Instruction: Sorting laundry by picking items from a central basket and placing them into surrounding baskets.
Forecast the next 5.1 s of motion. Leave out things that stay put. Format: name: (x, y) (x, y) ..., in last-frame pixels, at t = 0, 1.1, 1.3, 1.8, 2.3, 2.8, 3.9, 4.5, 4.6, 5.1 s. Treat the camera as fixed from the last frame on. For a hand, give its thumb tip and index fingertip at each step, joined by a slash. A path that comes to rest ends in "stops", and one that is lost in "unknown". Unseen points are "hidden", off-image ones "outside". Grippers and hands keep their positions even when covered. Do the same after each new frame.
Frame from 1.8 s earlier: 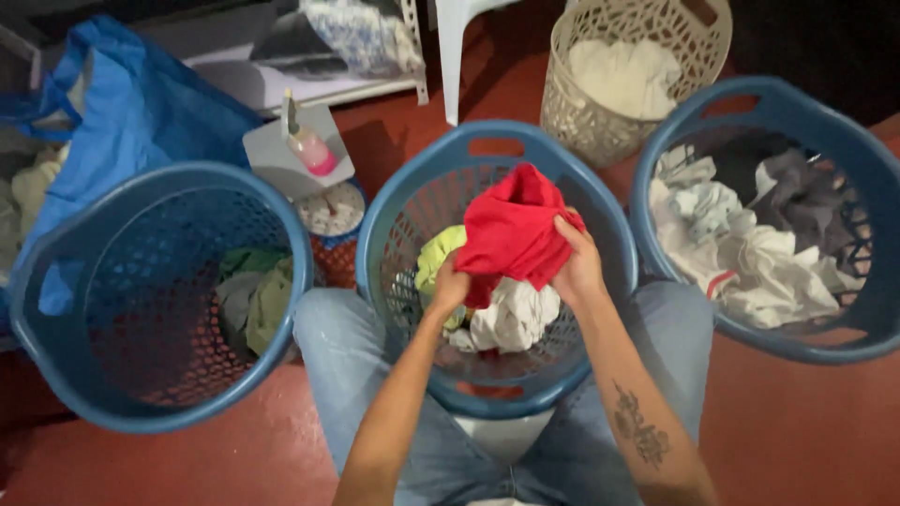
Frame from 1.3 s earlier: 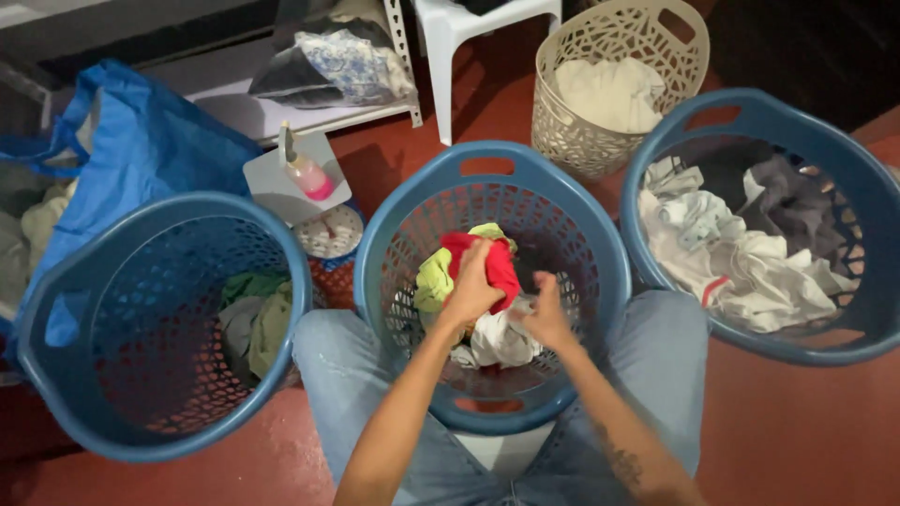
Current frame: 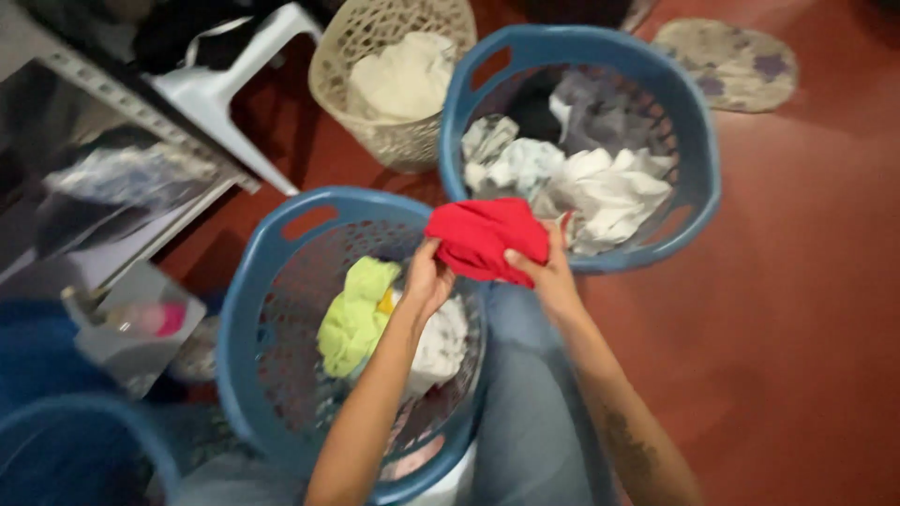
red garment: (487, 239) (553, 114) stops
grey underwear with white trim: hidden (437, 274) (437, 274) (437, 274) (422, 294) (432, 299) (401, 344) (374, 305) (371, 308) (360, 333)
left hand: (442, 231)/(442, 223) (411, 288)/(417, 285) (392, 357)/(395, 359) (374, 349)/(374, 364) (355, 337)/(344, 313) (384, 348)/(368, 329) (370, 354)/(372, 341) (278, 347)/(274, 364) (284, 356)/(272, 368) (222, 360)/(236, 356)
right hand: (505, 245)/(530, 214) (494, 179)/(499, 167) (417, 233)/(414, 227) (399, 318)/(414, 313) (394, 301)/(387, 298) (407, 238)/(384, 259) (367, 328)/(361, 322) (430, 295)/(431, 265) (413, 291)/(430, 270) (417, 289)/(422, 287)

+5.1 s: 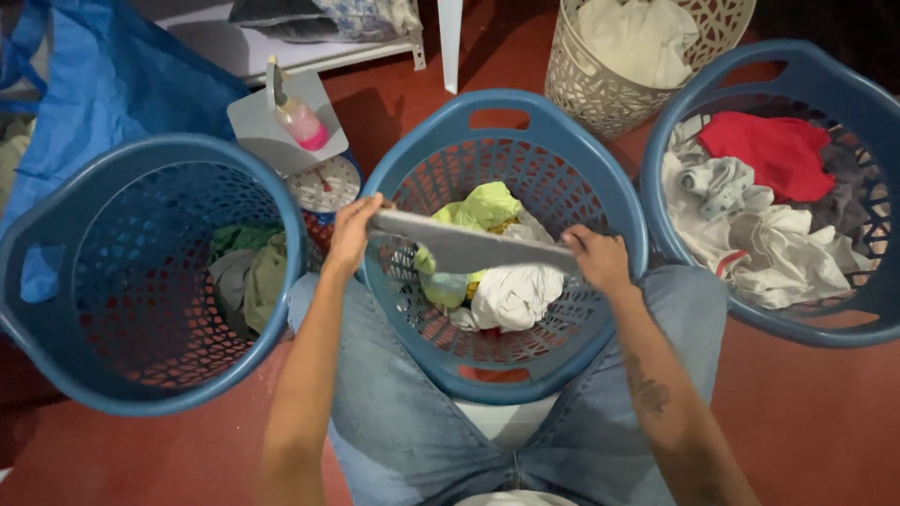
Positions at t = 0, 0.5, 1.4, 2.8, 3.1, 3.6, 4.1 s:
grey underwear with white trim: (475, 246) (493, 258) (494, 256) (488, 282) (493, 271) (493, 265) (535, 248)
left hand: (385, 195)/(391, 200) (413, 242)/(426, 239) (390, 223)/(392, 229) (486, 270)/(489, 244) (488, 316)/(479, 261) (475, 268)/(475, 245) (522, 261)/(532, 225)
right hand: (567, 237)/(566, 238) (575, 237)/(574, 242) (600, 218)/(593, 229) (497, 273)/(498, 265) (518, 263)/(511, 251) (514, 280)/(512, 233) (550, 265)/(545, 234)

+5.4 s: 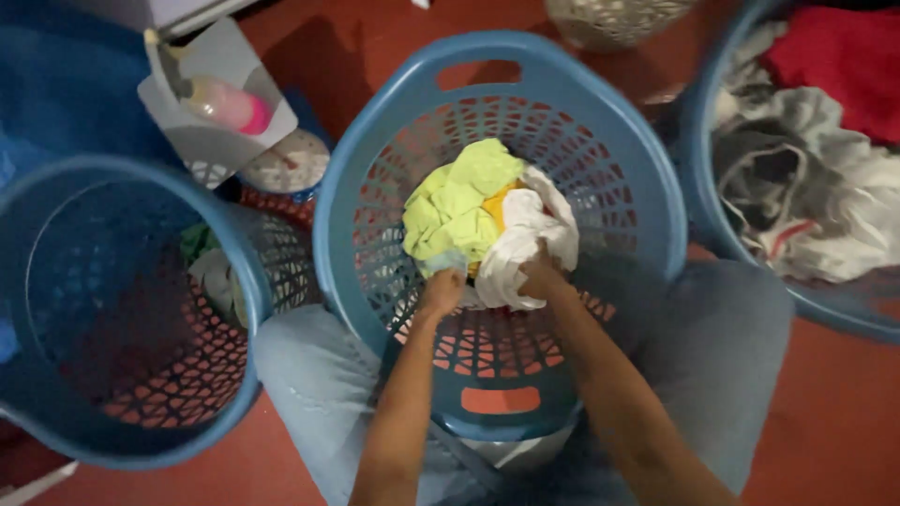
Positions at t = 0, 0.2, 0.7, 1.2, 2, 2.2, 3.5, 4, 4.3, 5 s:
lime green shorts: (457, 204) (457, 204) (457, 204) (455, 208) (502, 226) (505, 202) (466, 302) (443, 305) (459, 299) (474, 297)
left hand: (461, 277)/(459, 278) (426, 243)/(413, 226) (419, 233)/(409, 202) (442, 182)/(448, 165) (351, 219)/(304, 181) (376, 228)/(322, 144) (446, 284)/(434, 268) (469, 329)/(462, 306) (493, 363)/(512, 339) (467, 339)/(447, 326)
right hand: (517, 294)/(518, 266) (521, 299)/(518, 269) (510, 290)/(512, 265) (517, 238)/(526, 217) (640, 200)/(656, 164) (654, 159)/(687, 120) (523, 314)/(531, 295) (472, 358)/(489, 283) (507, 326)/(502, 277) (540, 277)/(547, 307)

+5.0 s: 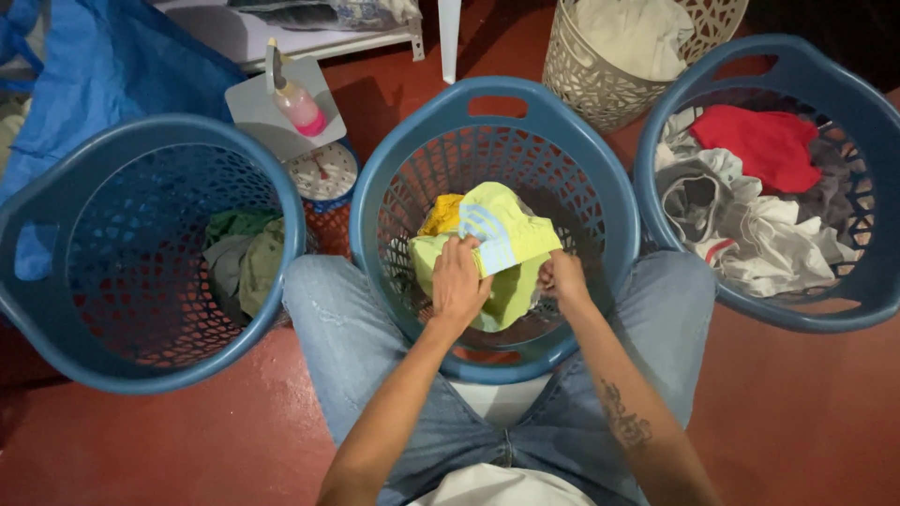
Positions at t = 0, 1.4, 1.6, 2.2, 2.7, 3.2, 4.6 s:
lime green shorts: (492, 250) (484, 261) (498, 254) (486, 235) (518, 235) (489, 270) (540, 274)
left hand: (487, 268)/(477, 246) (451, 223)/(449, 243) (452, 218)/(454, 215) (508, 186)/(506, 189) (452, 236)/(456, 239) (445, 222)/(455, 235) (558, 316)/(560, 290)
right hand: (544, 245)/(547, 270) (513, 243)/(508, 239) (565, 204)/(548, 215) (510, 216)/(503, 199) (550, 195)/(536, 194) (514, 277)/(532, 221) (501, 277)/(502, 269)

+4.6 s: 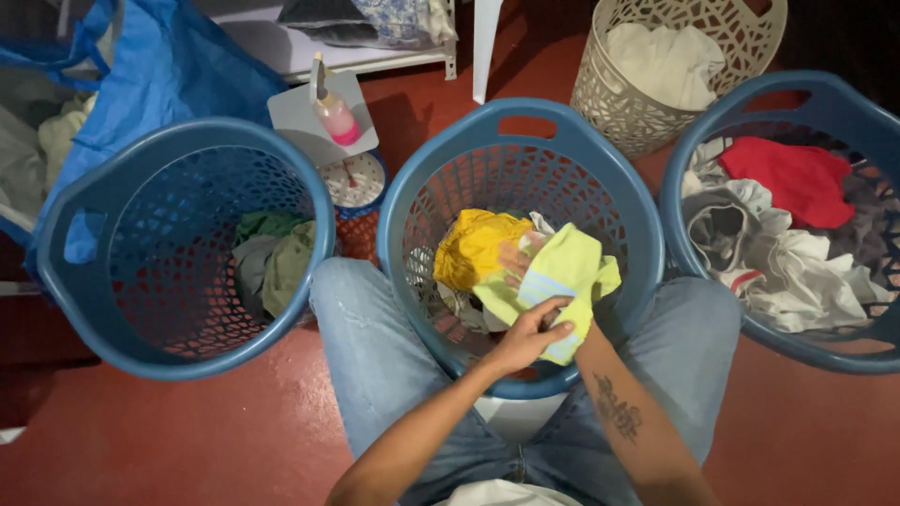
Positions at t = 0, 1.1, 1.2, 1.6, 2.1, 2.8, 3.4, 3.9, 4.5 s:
lime green shorts: (557, 287) (517, 256) (518, 256) (493, 256) (510, 262) (509, 259) (509, 266) (491, 278) (520, 290)
left hand: (573, 328)/(576, 303) (461, 232)/(456, 219) (457, 235)/(455, 220) (466, 265)/(445, 216) (466, 254)/(444, 197) (491, 274)/(472, 222) (469, 268)/(446, 224) (430, 238)/(408, 227) (484, 272)/(483, 256)
right hand: (518, 289)/(519, 281) (591, 240)/(599, 225) (595, 246)/(631, 221) (548, 268)/(550, 228) (553, 266)/(572, 225) (570, 254)/(574, 233) (551, 266)/(549, 260) (533, 313)/(535, 295) (551, 280)/(571, 255)

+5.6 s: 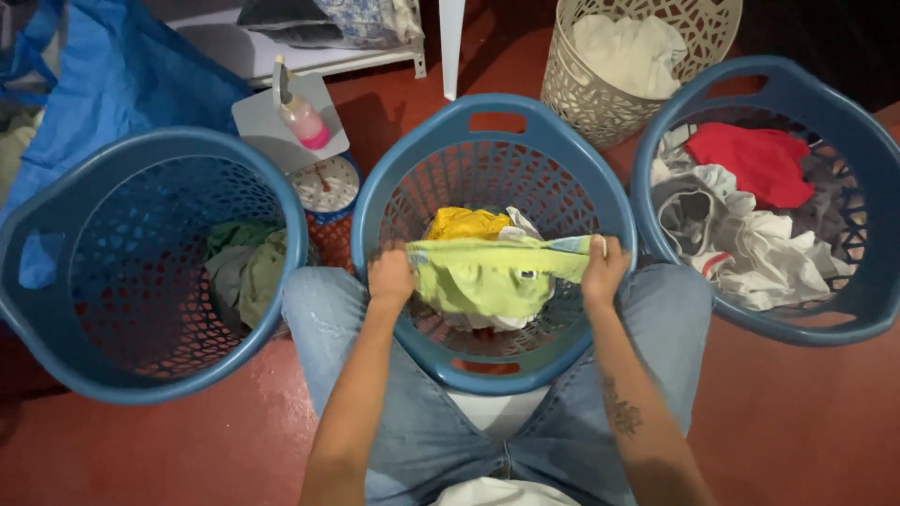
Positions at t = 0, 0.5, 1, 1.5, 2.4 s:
lime green shorts: (492, 274) (489, 249) (478, 272) (490, 295) (562, 256)
left hand: (412, 266)/(403, 250) (456, 249)/(425, 217) (478, 275)/(469, 250) (489, 278)/(492, 277) (558, 278)/(537, 218)
right hand: (595, 235)/(596, 243) (532, 260)/(547, 245) (491, 270)/(493, 254) (524, 257)/(486, 279) (560, 243)/(575, 232)

